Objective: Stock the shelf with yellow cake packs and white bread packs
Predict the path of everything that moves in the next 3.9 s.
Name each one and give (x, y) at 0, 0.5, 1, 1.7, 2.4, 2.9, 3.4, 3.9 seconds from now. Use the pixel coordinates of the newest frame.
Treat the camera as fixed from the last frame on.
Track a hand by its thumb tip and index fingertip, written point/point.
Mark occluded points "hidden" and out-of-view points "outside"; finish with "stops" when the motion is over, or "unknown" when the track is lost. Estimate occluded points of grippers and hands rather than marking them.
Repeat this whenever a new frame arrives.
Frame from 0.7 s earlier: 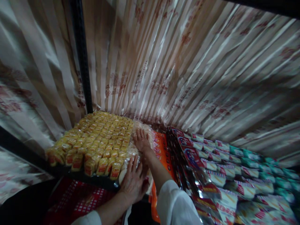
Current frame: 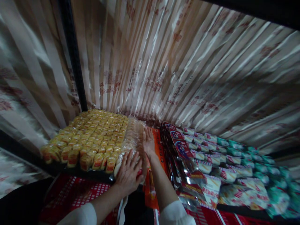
left hand: (143, 176)/(143, 160) (143, 174)/(145, 160) (141, 175)/(144, 162) (138, 173)/(142, 162) (131, 184)/(139, 173) (126, 203)/(137, 192) (125, 205)/(138, 201) (123, 206)/(136, 201)
right hand: (144, 135)/(146, 130) (150, 147)/(149, 142) (149, 149)/(148, 142) (150, 147)/(149, 142) (154, 162)/(152, 151) (157, 156)/(151, 148) (149, 146)/(146, 141) (149, 145)/(147, 140)

